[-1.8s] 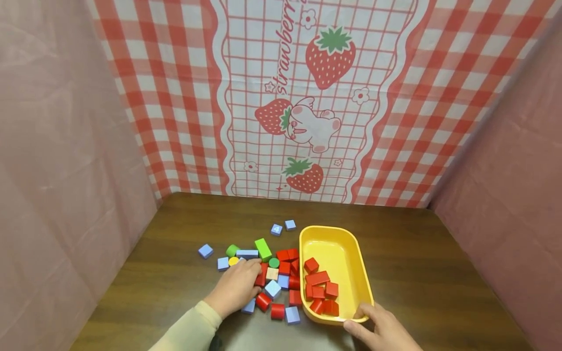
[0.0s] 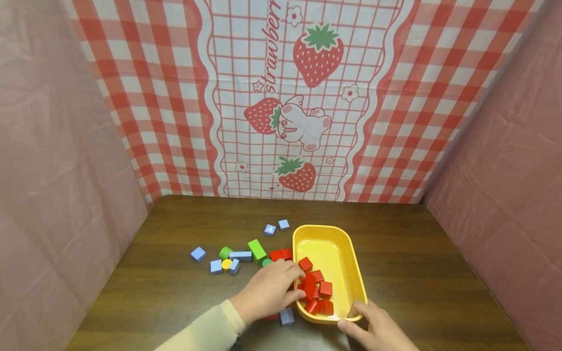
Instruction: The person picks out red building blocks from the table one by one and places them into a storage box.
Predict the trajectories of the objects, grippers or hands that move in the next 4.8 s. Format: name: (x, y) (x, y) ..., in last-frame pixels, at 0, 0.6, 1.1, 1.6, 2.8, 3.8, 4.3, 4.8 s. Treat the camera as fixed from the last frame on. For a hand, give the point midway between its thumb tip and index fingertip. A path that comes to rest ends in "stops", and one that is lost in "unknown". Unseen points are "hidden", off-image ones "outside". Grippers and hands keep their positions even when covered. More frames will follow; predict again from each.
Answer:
long red rectangular block: (309, 286) (329, 280) stops
red cylinder block: (273, 317) (273, 315) (271, 296) (281, 274) hidden (317, 277) stops
left hand: (309, 287) (283, 315) (280, 296) (290, 275) (308, 270) (305, 257) (267, 291) (265, 289)
right hand: (348, 320) (348, 320) (344, 314) (342, 311) (342, 310) (338, 305) (340, 309) (340, 310)

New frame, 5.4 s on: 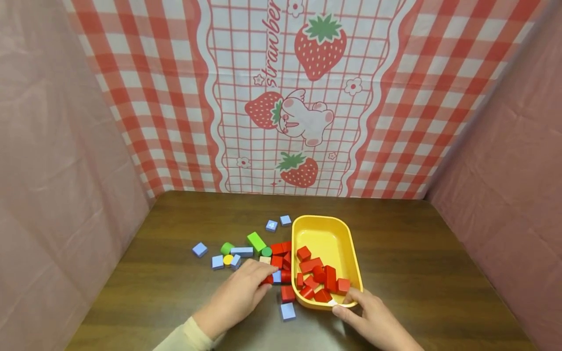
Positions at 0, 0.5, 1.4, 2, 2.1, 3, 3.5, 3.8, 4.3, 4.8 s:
red cylinder block: (268, 280) (321, 283) (316, 291) (313, 295) stops
red cube block: (287, 293) (287, 293) (287, 293) (287, 293) (287, 293) (275, 289) (256, 274) (286, 269) (322, 285) (335, 289)
flat blue square block: (287, 311) (287, 311) (287, 311) (287, 311) (287, 311) (275, 304) (258, 296) stops
left hand: (281, 277) (332, 282) (334, 305) (315, 275) (303, 270) (283, 287) (267, 273) (294, 268) (331, 286) (340, 295)

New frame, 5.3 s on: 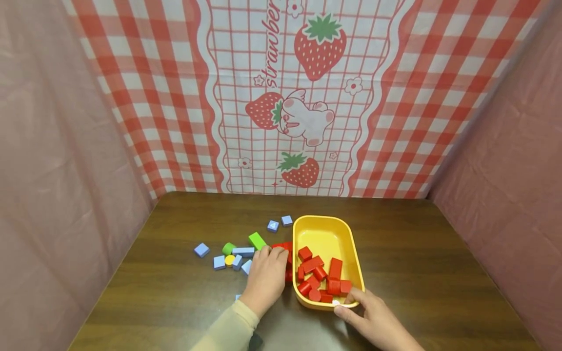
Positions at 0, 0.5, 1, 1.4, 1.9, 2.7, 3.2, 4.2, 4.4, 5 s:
red cube block: (279, 264) (281, 266) (282, 269) hidden hidden (325, 281) (325, 284) stops
red cylinder block: (289, 276) (289, 276) (289, 276) hidden hidden hidden hidden (288, 281) (287, 285) (300, 269)
left hand: (292, 255) (284, 264) (288, 270) (302, 263) (329, 287) (331, 290) (331, 294) (296, 282) (295, 286) (309, 266)

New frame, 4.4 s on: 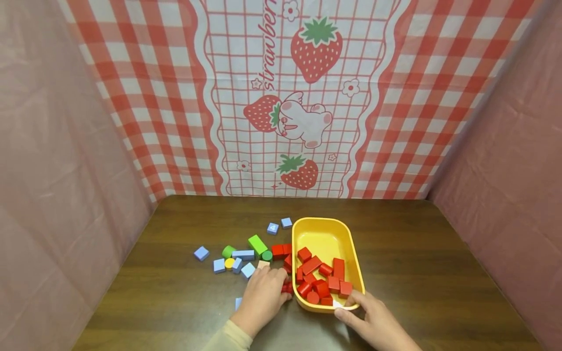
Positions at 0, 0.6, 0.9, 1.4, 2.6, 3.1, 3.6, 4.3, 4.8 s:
red cylinder block: (287, 288) (299, 271) (318, 269) stops
red cube block: (278, 251) (278, 251) (278, 251) (278, 251) (279, 252) (307, 265) (304, 260) stops
left hand: (295, 288) (309, 268) (321, 274) (323, 275) (289, 254) (315, 272) (314, 267) (312, 261) (285, 249)

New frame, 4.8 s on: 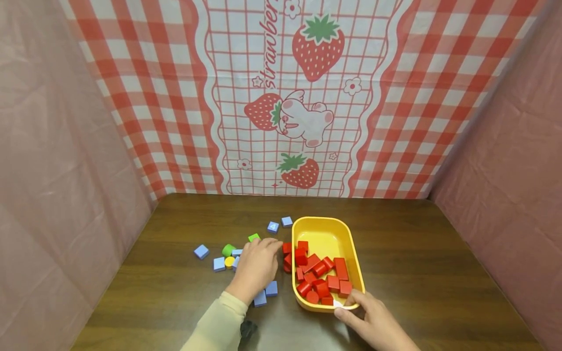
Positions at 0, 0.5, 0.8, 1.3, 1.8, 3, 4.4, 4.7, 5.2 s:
red cube block: (287, 248) (287, 248) (287, 248) (287, 248) (287, 248) (287, 248) hidden hidden (304, 235)
red cube block: (288, 258) (287, 261) (281, 262) (276, 268) (277, 272) (323, 276) stops
left hand: (285, 248) (294, 267) (288, 259) (276, 268) (283, 271) (323, 276) (317, 250) (319, 257) (310, 240)

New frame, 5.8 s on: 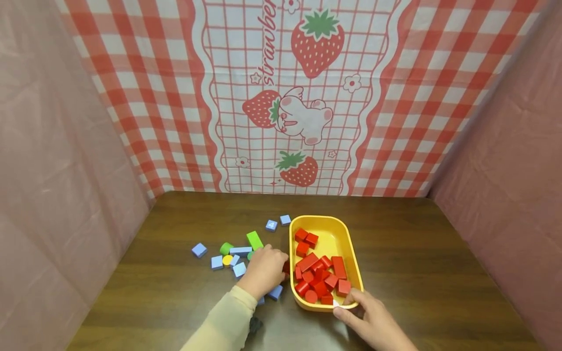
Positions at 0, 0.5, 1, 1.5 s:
red cylinder block: (286, 268) (283, 262) (305, 255) (304, 248)
left hand: (293, 267) (289, 261) (311, 256) (311, 260)

